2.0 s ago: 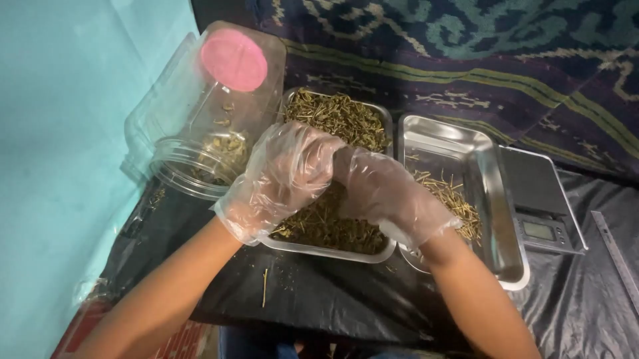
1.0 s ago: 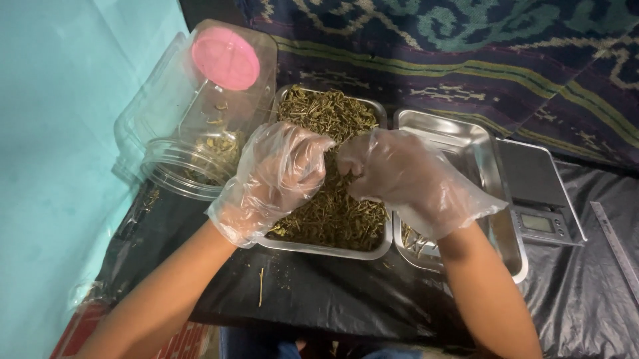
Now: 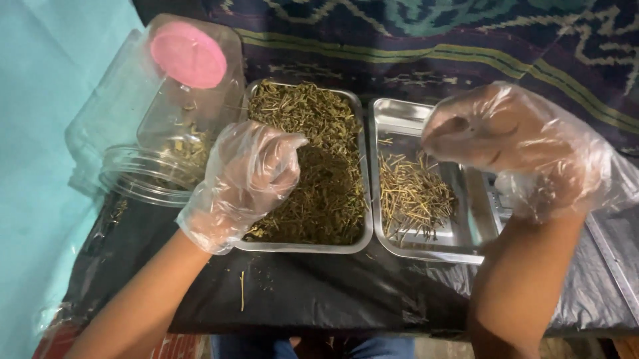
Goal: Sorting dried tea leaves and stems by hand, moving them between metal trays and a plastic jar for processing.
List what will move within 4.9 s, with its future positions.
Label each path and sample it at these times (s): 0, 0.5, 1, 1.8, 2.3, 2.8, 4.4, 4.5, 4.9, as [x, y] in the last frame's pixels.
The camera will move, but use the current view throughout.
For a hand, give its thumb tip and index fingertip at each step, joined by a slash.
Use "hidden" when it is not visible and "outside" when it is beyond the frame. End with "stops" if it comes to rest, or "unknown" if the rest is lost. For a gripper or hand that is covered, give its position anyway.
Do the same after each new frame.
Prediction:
small dried tea sprig: [423, 154] [398, 145] [340, 157] hidden hidden hidden hidden hidden hidden
left hand: [285, 152]/[298, 142] [295, 158]/[305, 143] [332, 170]/[327, 150] [190, 207]/[198, 219] [166, 191]/[168, 185] [169, 212]/[149, 221] [308, 148]/[314, 152] [303, 146]/[312, 152] [322, 152]/[309, 157]
right hand: [410, 128]/[408, 136] [364, 130]/[361, 134] [498, 200]/[351, 193] [391, 112]/[392, 123] [392, 129]/[378, 134] [387, 172]/[349, 179] [397, 190]/[355, 155] [352, 184]/[346, 170] [323, 188]/[317, 180]

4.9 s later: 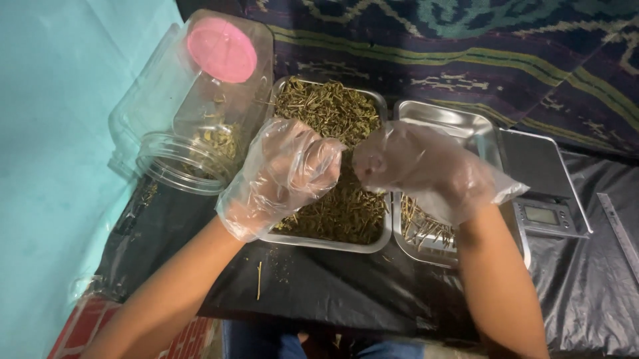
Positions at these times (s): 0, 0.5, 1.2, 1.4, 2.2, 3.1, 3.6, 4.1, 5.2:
small dried tea sprig: hidden [358, 166] [351, 148] [348, 149] [388, 120] hidden hidden hidden hidden
left hand: [339, 150]/[327, 155] [305, 140]/[312, 143] [320, 155]/[316, 148] [324, 153]/[321, 147] [333, 189]/[333, 176] [225, 211]/[223, 218] [302, 100]/[319, 94] [317, 157]/[316, 162] [314, 148]/[323, 159]
right hand: [338, 186]/[333, 178] [484, 199]/[368, 147] [370, 146]/[367, 143] [392, 158]/[353, 139] [417, 130]/[385, 121] [525, 180]/[440, 138] [313, 222]/[292, 198] [322, 175]/[302, 156] [337, 149]/[322, 146]

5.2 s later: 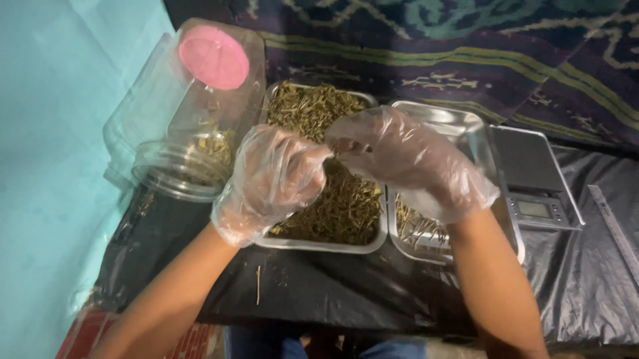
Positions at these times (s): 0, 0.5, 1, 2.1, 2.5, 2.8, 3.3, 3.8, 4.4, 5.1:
left hand: [312, 154]/[321, 164] [308, 161]/[331, 154] [302, 155]/[331, 151] [311, 150]/[342, 144] [311, 150]/[338, 145] [317, 149]/[333, 150] [310, 152]/[339, 147] [303, 141]/[327, 141] [292, 127]/[323, 139] [300, 134]/[320, 138]
right hand: [334, 153]/[319, 151] [352, 182]/[333, 168] [348, 160]/[342, 156] [341, 171]/[346, 171] [342, 164]/[345, 168] [345, 155]/[346, 162] [349, 163]/[343, 159] [348, 175]/[335, 162] [345, 176]/[339, 172] [325, 190]/[331, 184]

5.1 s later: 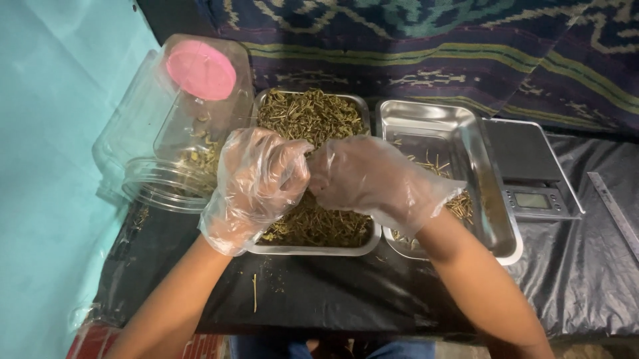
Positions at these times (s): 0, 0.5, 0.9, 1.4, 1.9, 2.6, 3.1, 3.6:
small dried tea sprig: hidden hidden hidden hidden [335, 167] [331, 154] [330, 157] [364, 128]
left hand: [281, 141]/[301, 144] [295, 153]/[303, 163] [289, 145]/[307, 158] [287, 153]/[314, 146] [308, 154]/[308, 163] [328, 159]/[309, 167] [319, 156]/[314, 157] [290, 211]/[287, 201]
right hand: [314, 195]/[321, 188] [321, 196]/[325, 193] [341, 181]/[337, 180] [350, 189]/[334, 170] [339, 174]/[330, 166] [342, 168]/[318, 154] [376, 170]/[343, 128] [374, 126]/[365, 130]

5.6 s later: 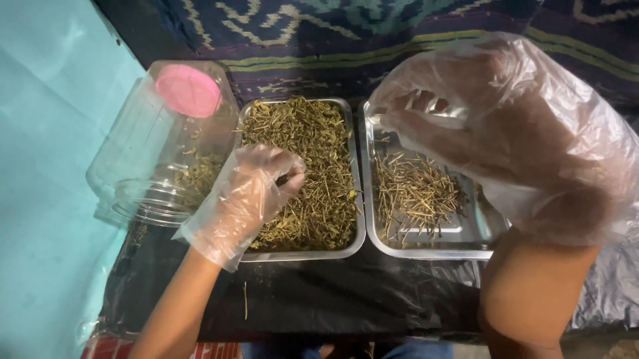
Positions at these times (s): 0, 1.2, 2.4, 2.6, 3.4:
left hand: [284, 180]/[288, 172] [283, 160]/[288, 147] [215, 162]/[226, 141] [213, 163]/[224, 141] [218, 159]/[234, 128]
right hand: [381, 110]/[378, 107] [359, 135]/[341, 120] [248, 232]/[235, 209] [261, 235]/[256, 208] [281, 192]/[277, 185]

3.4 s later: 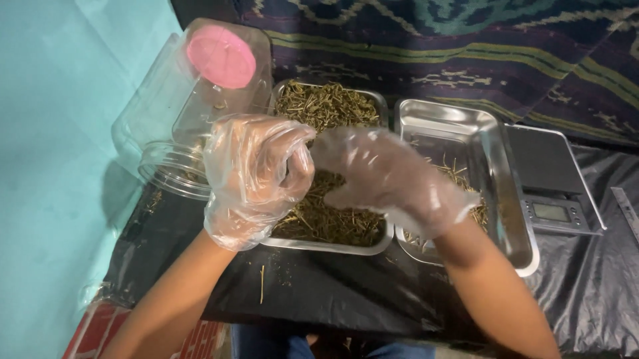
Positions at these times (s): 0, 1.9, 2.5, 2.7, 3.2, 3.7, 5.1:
left hand: [277, 142]/[305, 112] [282, 136]/[313, 125] [285, 137]/[316, 125] [287, 137]/[317, 125] [301, 137]/[320, 132] [349, 164]/[338, 157] [226, 216]/[228, 214]
right hand: [324, 186]/[322, 178] [343, 181]/[344, 178] [345, 180]/[338, 175] [340, 183]/[335, 179] [486, 201]/[367, 129] [491, 189]/[365, 137] [339, 189]/[327, 184]

